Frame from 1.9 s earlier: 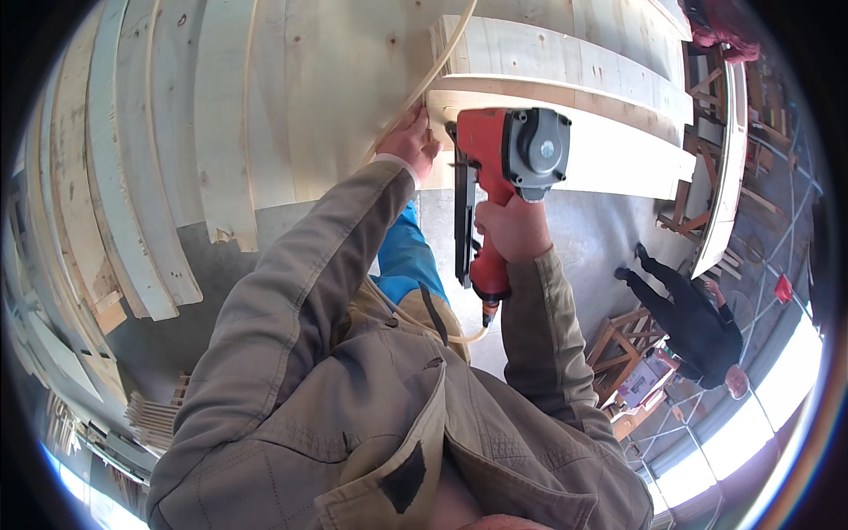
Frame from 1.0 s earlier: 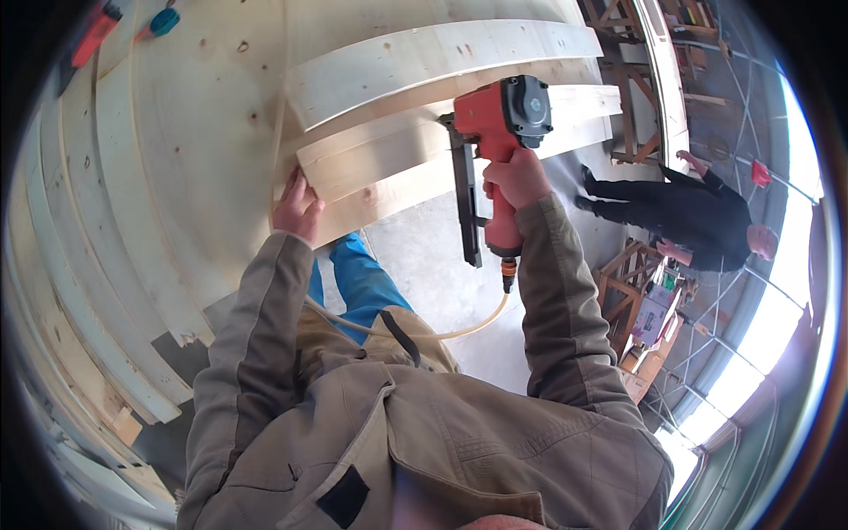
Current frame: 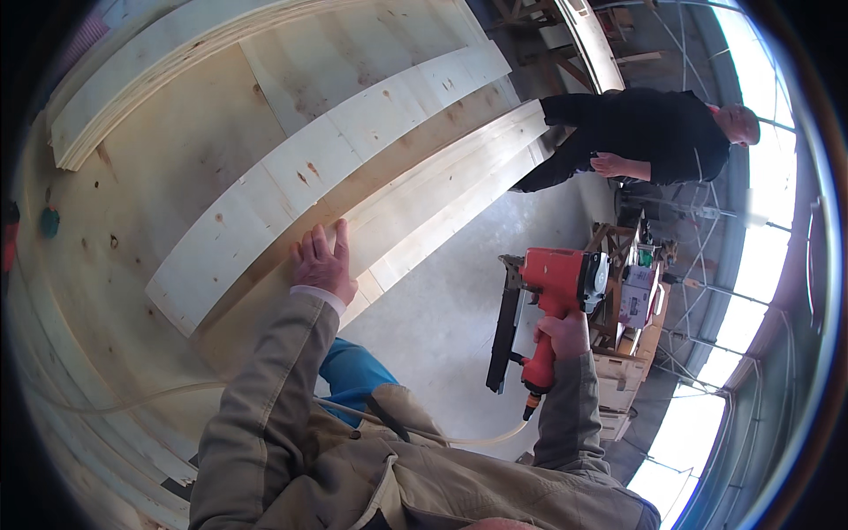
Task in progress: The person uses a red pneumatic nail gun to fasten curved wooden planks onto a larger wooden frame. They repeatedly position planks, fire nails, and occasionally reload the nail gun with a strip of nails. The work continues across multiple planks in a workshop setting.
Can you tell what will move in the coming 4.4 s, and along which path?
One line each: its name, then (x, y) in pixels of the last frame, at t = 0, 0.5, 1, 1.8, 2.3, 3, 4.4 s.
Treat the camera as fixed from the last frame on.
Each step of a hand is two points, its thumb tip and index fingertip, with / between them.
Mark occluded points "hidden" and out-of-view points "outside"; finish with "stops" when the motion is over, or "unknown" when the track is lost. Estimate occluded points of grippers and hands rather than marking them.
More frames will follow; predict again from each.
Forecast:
red pneumatic nail gun: (549, 298) (519, 190) (491, 183) (508, 211) (440, 236) (403, 255) (563, 176)
beige air hose: (338, 408) (381, 325) (385, 311) (368, 324) (358, 340) (337, 366) (410, 272)
left hand: (347, 276)/(340, 219) (339, 281)/(341, 224) (336, 280)/(338, 223) (340, 275)/(345, 221) (337, 296)/(310, 247) (303, 312)/(277, 279) (325, 285)/(293, 253)
right hand: (542, 321)/(541, 304) (521, 218)/(513, 195) (493, 209)/(486, 195) (509, 237)/(503, 220) (450, 266)/(432, 245) (412, 285)/(398, 269) (558, 197)/(556, 182)

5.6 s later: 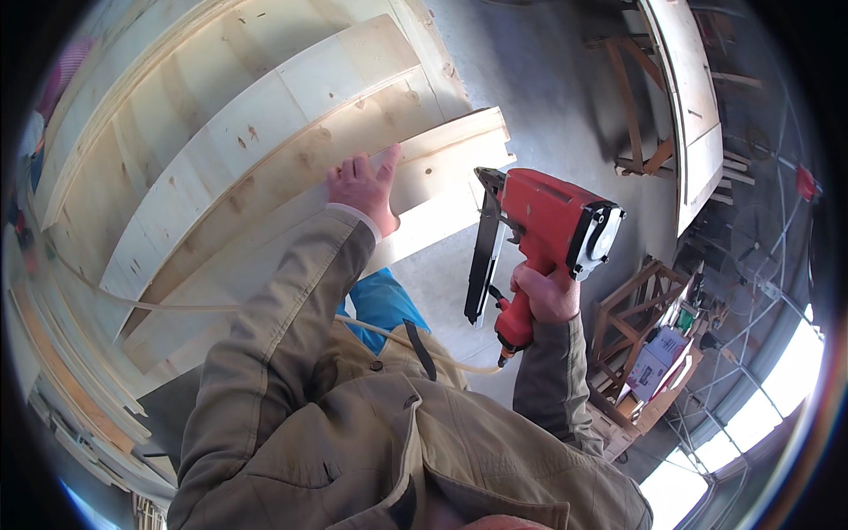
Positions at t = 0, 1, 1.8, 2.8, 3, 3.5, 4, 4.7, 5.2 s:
red pneumatic nail gun: (539, 241) (538, 213) (516, 201) (502, 199) (500, 201) (496, 202) (495, 198) (493, 196) (503, 230)
left hand: (385, 207)/(397, 146) (412, 203)/(421, 138) (418, 201)/(425, 137) (414, 199)/(421, 137) (414, 197)/(421, 136) (416, 199)/(419, 136) (400, 208)/(393, 143) unknown
right hand: (524, 272)/(526, 242) (522, 250)/(522, 216) (511, 235)/(510, 195) (498, 238)/(487, 205) (495, 239)/(486, 209) (491, 240)/(480, 212) (491, 236)/(477, 200) (490, 234)/(480, 208) (498, 269)/(489, 242)

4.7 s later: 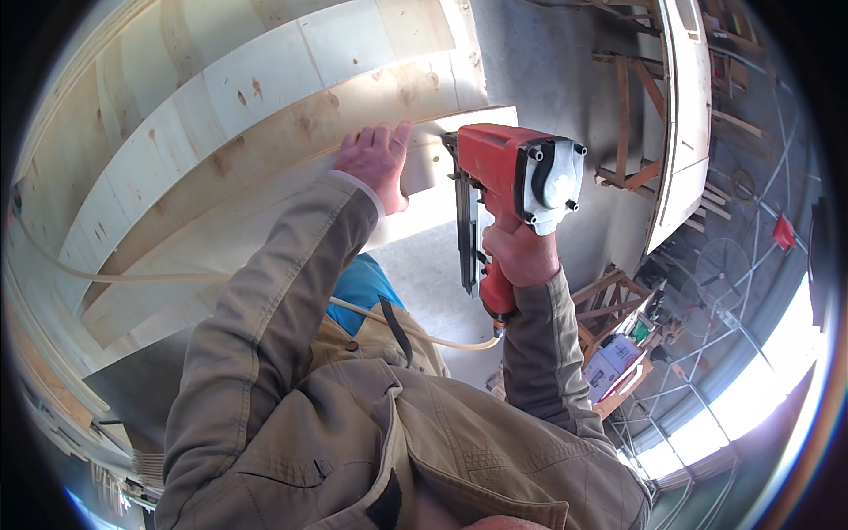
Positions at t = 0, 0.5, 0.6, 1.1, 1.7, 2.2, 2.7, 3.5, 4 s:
red pneumatic nail gun: (504, 196) (505, 231) (504, 232) (496, 240) (391, 239) (389, 245) (360, 273) (205, 299) (220, 291)
beige air hose: (205, 278) (205, 288) (204, 288) (203, 288) (225, 325) (208, 316) (191, 410) (142, 427) (144, 462)
right hand: (494, 234)/(489, 206) (493, 267)/(489, 240) (492, 266)/(488, 242) (486, 271)/(484, 239) (403, 267)/(389, 238) (395, 270)/(390, 248) (367, 284)/(362, 265) (228, 308)/(230, 299) (241, 298)/(237, 283)

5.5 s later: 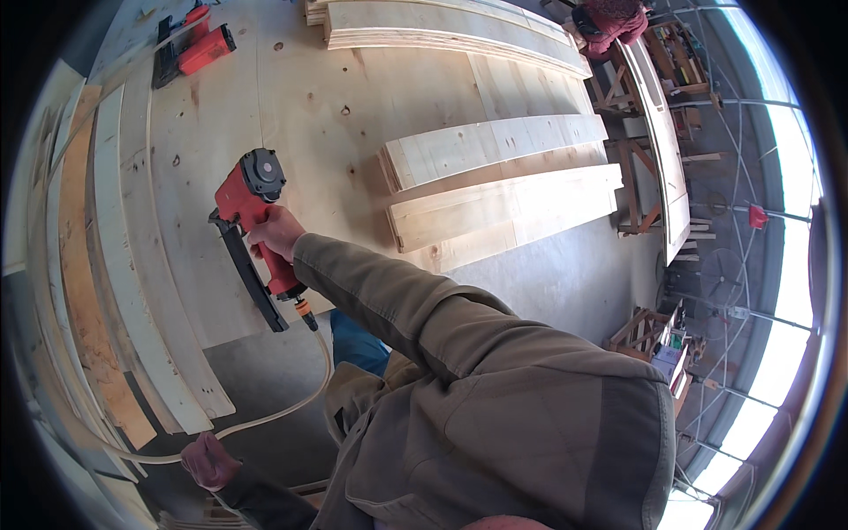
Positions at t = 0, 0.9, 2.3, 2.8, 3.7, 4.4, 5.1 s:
red pneumatic nail gun: (250, 216) (276, 202) stops
long thin wooden plank: hidden hidden (103, 375) (123, 394) (330, 288) (468, 271) (512, 239)
beige air hose: (209, 440) (214, 320) (213, 362) stops
left hand: (205, 434)/(203, 435) (241, 297)/(230, 299) (165, 488)/(163, 490) outside (169, 445)/(144, 437) (217, 372)/(211, 359) (287, 313)/(273, 296)
right hand: (252, 236)/(251, 227) (375, 242)/(370, 232) (178, 329)/(188, 294) (106, 348)/(110, 342) (329, 328)/(326, 298) (499, 279)/(498, 267) (544, 242)/(546, 233)

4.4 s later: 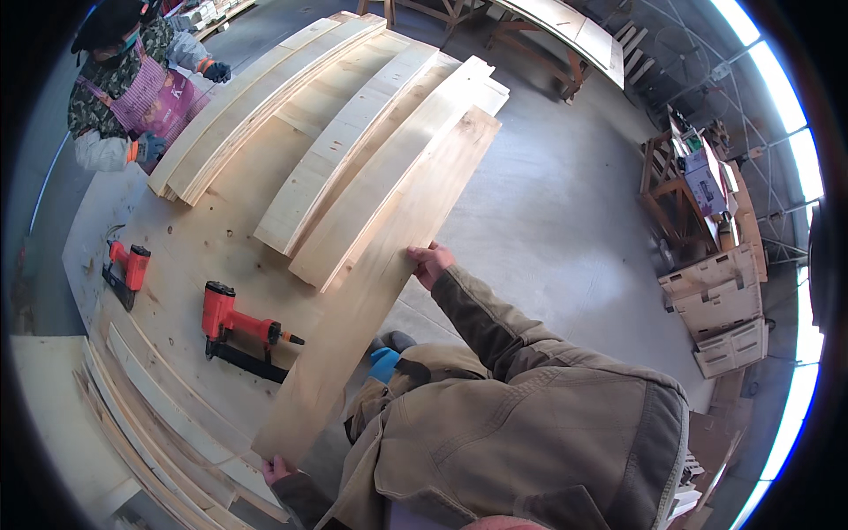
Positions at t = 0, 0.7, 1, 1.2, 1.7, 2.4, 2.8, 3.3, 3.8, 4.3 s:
long thin wooden plank: (384, 262) (399, 200) (401, 158) (406, 155) (393, 166) (373, 182) (355, 194) (350, 194) (341, 198) (339, 201)
left hand: (273, 453)/(267, 447) (296, 385)/(284, 380) (308, 349)/(297, 345) (306, 335)/(298, 332) (311, 317)/(304, 314) (322, 292)/(311, 292) (326, 285)/(310, 289) (343, 283)/(321, 297) (345, 282)/(330, 292) (347, 282)/(329, 292)
right hand: (411, 248)/(408, 239) (436, 184)/(437, 174) (431, 150)/(431, 147) (427, 148)/(430, 150) (431, 148)/(440, 149) (422, 133)/(424, 115) (368, 180)/(366, 174) (371, 177)/(368, 172) (399, 200)/(360, 179) (401, 195)/(352, 182)

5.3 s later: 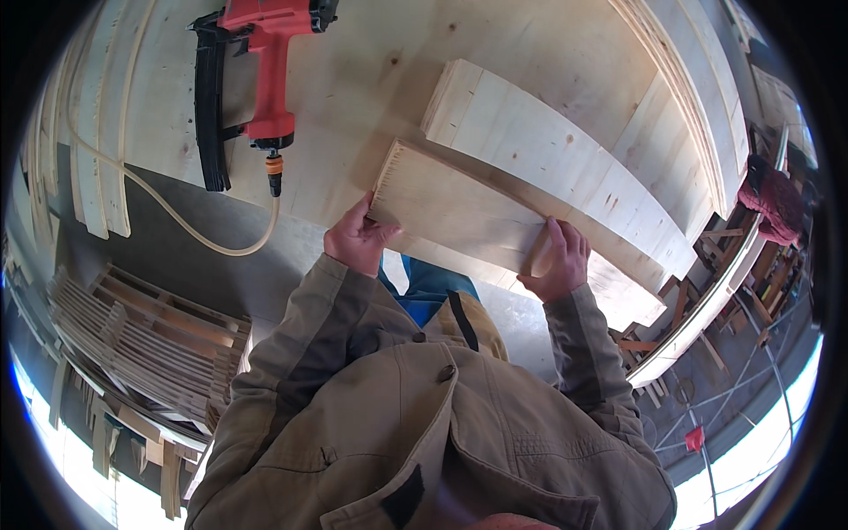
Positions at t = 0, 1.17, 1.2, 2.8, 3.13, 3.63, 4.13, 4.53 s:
red pneumatic nail gun: (266, 44) (266, 44) (266, 44) (493, 303) (585, 334) (428, 325) (411, 274) (423, 287)
long thin wooden plank: (530, 241) (518, 229) (519, 228) (566, 305) stops
beige air hose: (132, 178) (132, 178) (132, 178) (183, 197) (259, 216) (212, 188) (209, 187) (200, 180)
left hand: (397, 228)/(375, 189) (281, 204)/(246, 173) (262, 184)/(223, 156) (442, 361)/(445, 329) (415, 324)/(414, 289) (400, 189)/(391, 166) (402, 191)/(393, 184) (395, 183)/(386, 178)
right hand: (526, 272)/(551, 218) (517, 266)/(544, 206) (518, 266)/(544, 206) (455, 338)/(464, 291) (544, 345)/(558, 289) (418, 327)/(437, 292) (404, 297)/(423, 251) (393, 305)/(403, 286)

